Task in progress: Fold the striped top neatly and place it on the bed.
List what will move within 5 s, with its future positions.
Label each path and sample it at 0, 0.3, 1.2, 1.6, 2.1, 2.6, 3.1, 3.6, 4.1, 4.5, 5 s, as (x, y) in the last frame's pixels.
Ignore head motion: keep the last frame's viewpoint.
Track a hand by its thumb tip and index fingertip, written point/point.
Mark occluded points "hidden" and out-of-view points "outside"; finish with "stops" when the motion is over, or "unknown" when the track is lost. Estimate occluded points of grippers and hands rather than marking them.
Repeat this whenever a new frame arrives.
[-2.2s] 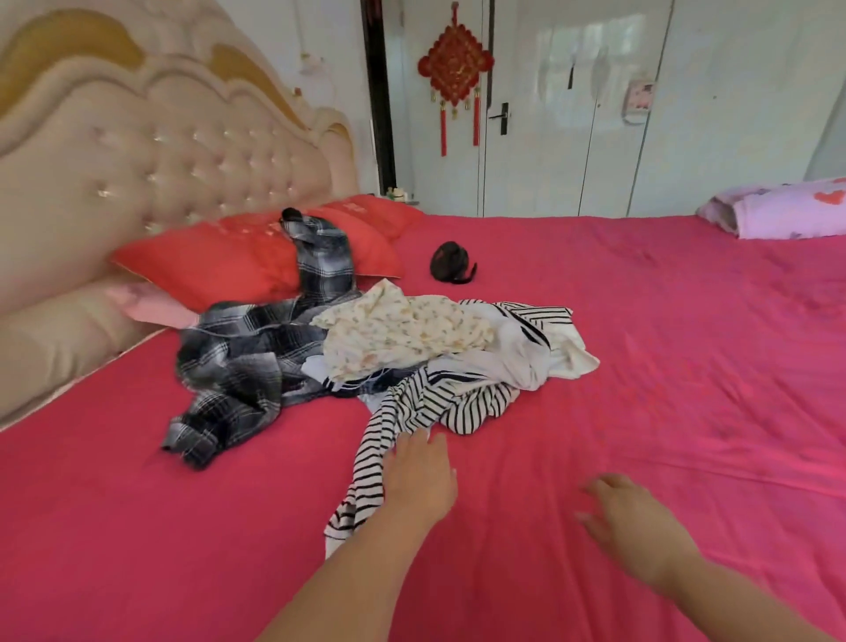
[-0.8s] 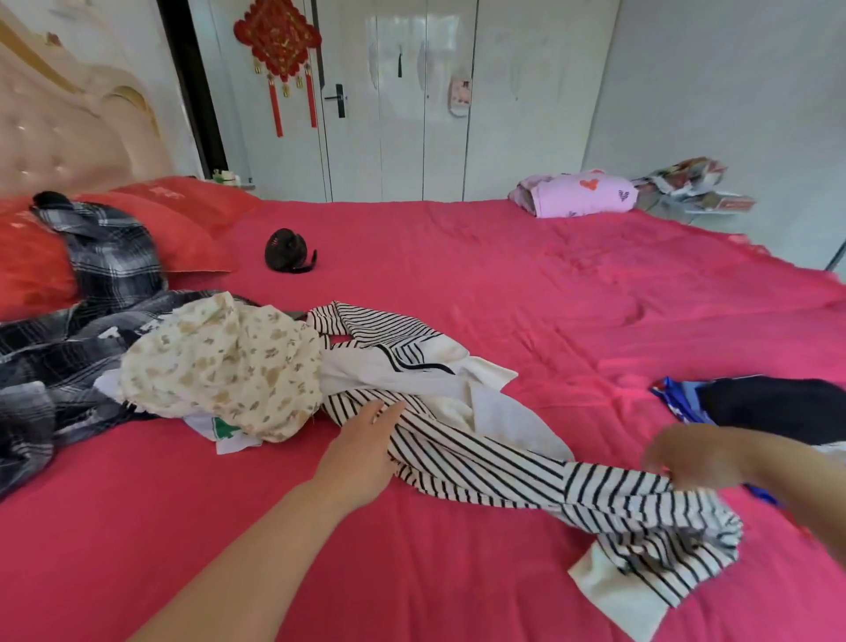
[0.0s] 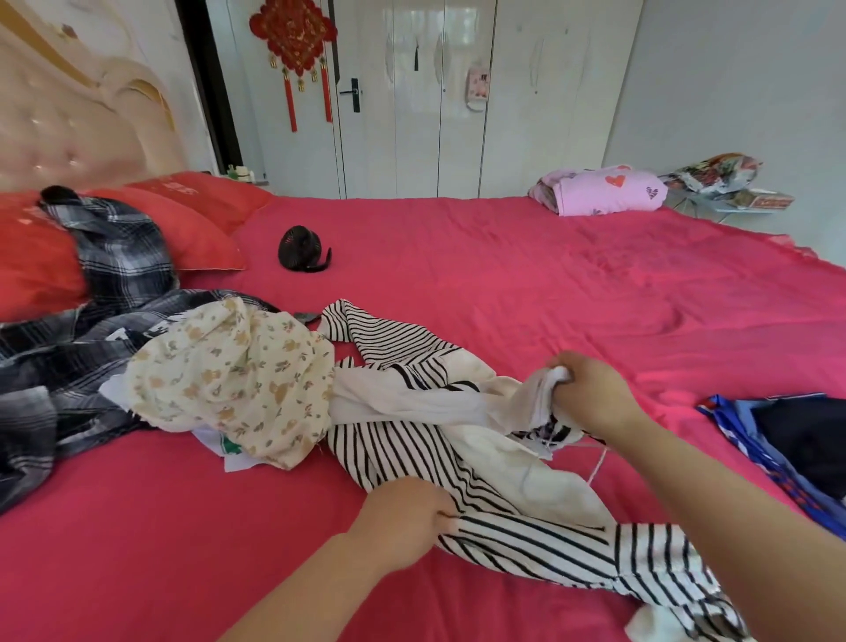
black and white striped collared top: (476, 490) (477, 490) (427, 439) (460, 463) (487, 434) (467, 461) (462, 443) (474, 452) (459, 434) stops
white garment with black striped trim: (463, 401) (398, 381) (298, 414) (301, 415) (289, 432) (283, 434) (289, 428) (293, 439) (244, 414) (263, 434) (199, 428)
cream floral garment: (235, 377) (235, 377) (235, 377) (235, 377) (235, 377) (235, 377) (235, 377) (235, 377) (178, 333) (189, 339) (119, 334)
left hand: (453, 507)/(449, 506) (442, 405)/(427, 361) (368, 506)/(411, 430) (353, 468)/(396, 434) (358, 434)/(348, 444) (350, 495)/(370, 430) (361, 496)/(388, 421) (348, 463)/(361, 421) (292, 414)/(277, 364) (321, 403)/(332, 380) (251, 380)/(257, 350)
right hand: (564, 384)/(547, 375) (420, 372)/(395, 354) (482, 483)/(457, 501) (558, 466)/(525, 469) (576, 396)/(549, 381) (470, 473)/(461, 432) (427, 473)/(428, 432) (374, 469)/(382, 431) (380, 453)/(398, 483) (374, 454)/(383, 412) (370, 449)/(376, 408)

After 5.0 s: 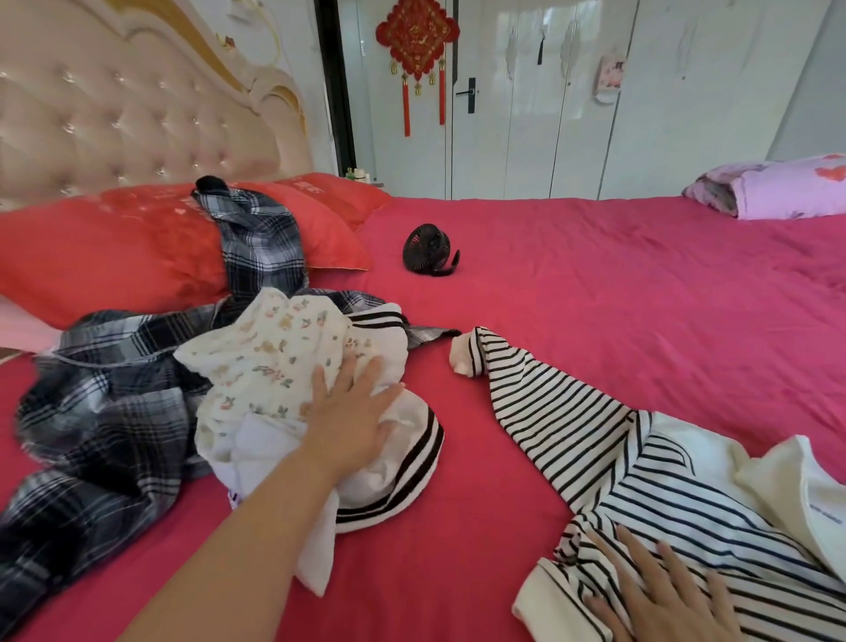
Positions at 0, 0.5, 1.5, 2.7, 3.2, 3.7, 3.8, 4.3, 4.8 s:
black and white striped collared top: (687, 536) (687, 536) outside outside outside (823, 428) (817, 393) hidden outside
white garment with black striped trim: (337, 470) (295, 461) (281, 466) stops
left hand: (396, 412)/(403, 373) (404, 436)/(412, 404) outside outside unknown
right hand: (590, 565)/(591, 493) (592, 569)/(577, 509) outside outside outside unknown

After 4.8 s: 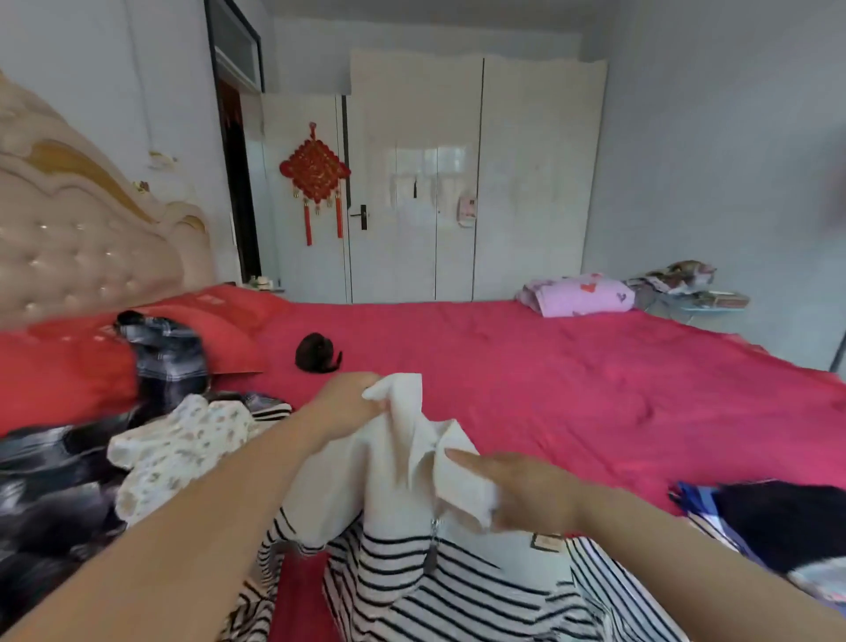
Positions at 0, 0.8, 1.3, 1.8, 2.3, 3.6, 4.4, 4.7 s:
black and white striped collared top: (436, 569) (462, 527) (504, 416) (504, 381) (470, 479) (486, 612) (477, 623) (493, 628)
left hand: (398, 398)/(388, 407) (377, 324)/(386, 315) (390, 91)/(410, 46) (398, 85)/(418, 28) (420, 335)/(426, 318) outside/(415, 619) outside outside
right hand: (487, 513)/(445, 454) (514, 367)/(510, 322) (598, 146)/(576, 72) (593, 150)/(560, 86) (506, 361)/(495, 330) outside/(520, 624) outside/(697, 624) outside

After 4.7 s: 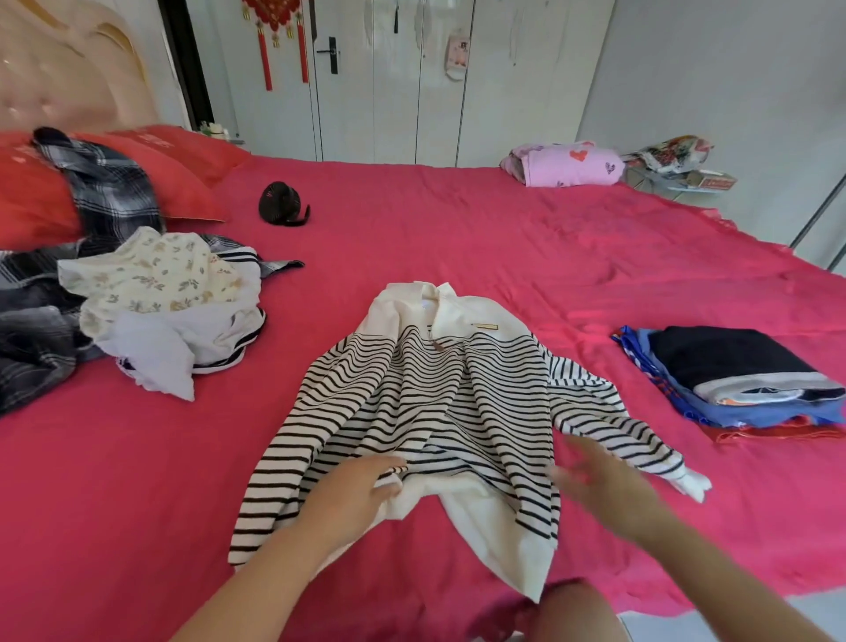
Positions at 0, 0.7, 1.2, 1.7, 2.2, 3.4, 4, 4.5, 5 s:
black and white striped collared top: (443, 410) (452, 441) (459, 439) (454, 418) (465, 423) (412, 382) (420, 391) (443, 404) (462, 435)
left hand: (399, 474)/(408, 450) (390, 504)/(392, 456) (254, 442)/(251, 393) (385, 339)/(384, 310) (365, 423)/(365, 400) (283, 366)/(295, 330) (288, 376)/(304, 368) (349, 400)/(343, 368) (321, 486)/(298, 433)
right hand: (542, 470)/(552, 428) (529, 487)/(518, 446) (399, 524)/(388, 490) (394, 391)/(372, 385) (533, 422)/(528, 415) (359, 282)/(355, 275) (353, 316)/(358, 301) (415, 392)/(412, 368) (365, 611)/(352, 544)

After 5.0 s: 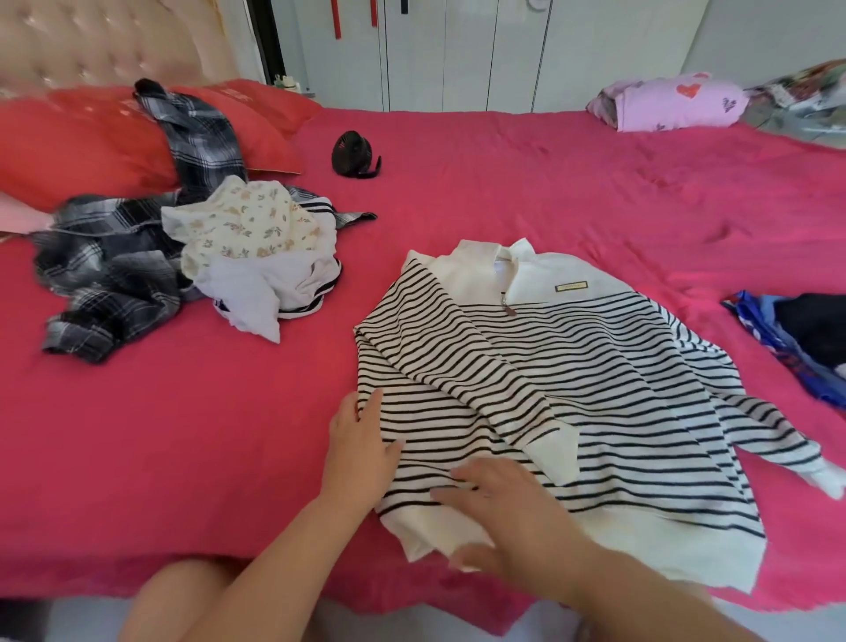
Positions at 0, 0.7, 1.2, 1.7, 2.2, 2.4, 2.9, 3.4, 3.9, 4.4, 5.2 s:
black and white striped collared top: (549, 397) (535, 412) (528, 401) (534, 389) (542, 394) (539, 393) (533, 391) (529, 404) (523, 395) (545, 387) (514, 392)
left hand: (400, 433)/(377, 381) (402, 467)/(391, 411) (488, 416)/(484, 364) (495, 400)/(507, 412) (484, 419)/(477, 408) (478, 407)/(494, 400) (483, 426)/(466, 415) (508, 464)/(497, 418) (561, 462)/(547, 411) (564, 403)/(546, 368) (505, 409)/(532, 390)
right hand: (446, 558)/(432, 492) (423, 534)/(416, 510) (521, 445)/(509, 412) (543, 461)/(544, 432) (499, 469)/(506, 456) (511, 430)/(519, 407) (532, 415)/(529, 397) (516, 471)/(502, 429) (752, 440)/(778, 422) outside (595, 350)/(605, 336)

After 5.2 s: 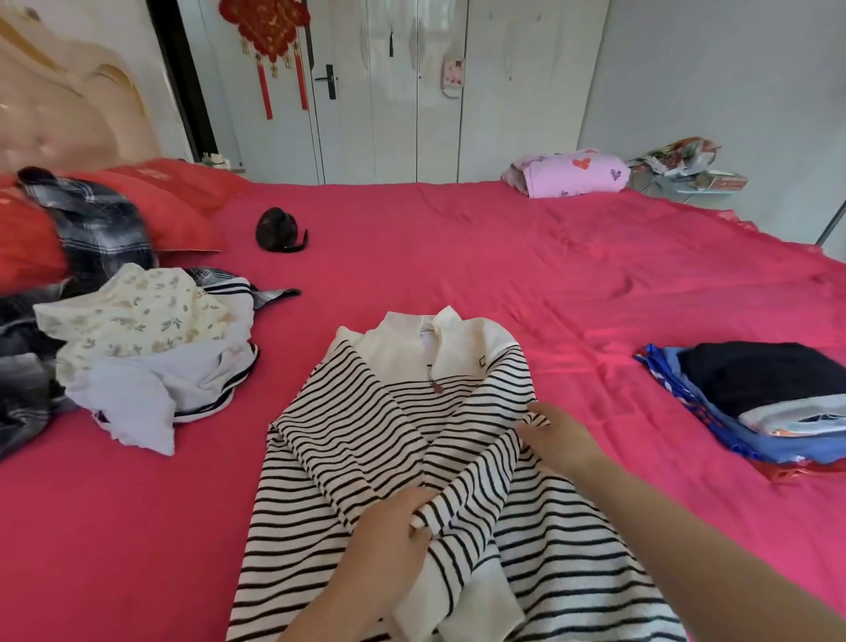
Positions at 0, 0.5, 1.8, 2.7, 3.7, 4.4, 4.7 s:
black and white striped collared top: (436, 483) (413, 469) (444, 461) (426, 431) (439, 431) (432, 421) (432, 410)
left hand: (423, 509)/(450, 484) (308, 502)/(305, 466) (421, 434)/(408, 392) (449, 418)/(434, 382) (393, 334)/(392, 318) (360, 326)/(351, 323) (350, 305)/(349, 308)
right hand: (515, 424)/(524, 405) (458, 389)/(446, 359) (509, 395)/(500, 381) (443, 334)/(433, 334) (502, 317)/(493, 317) (480, 321)/(481, 325) (488, 303)/(485, 305)

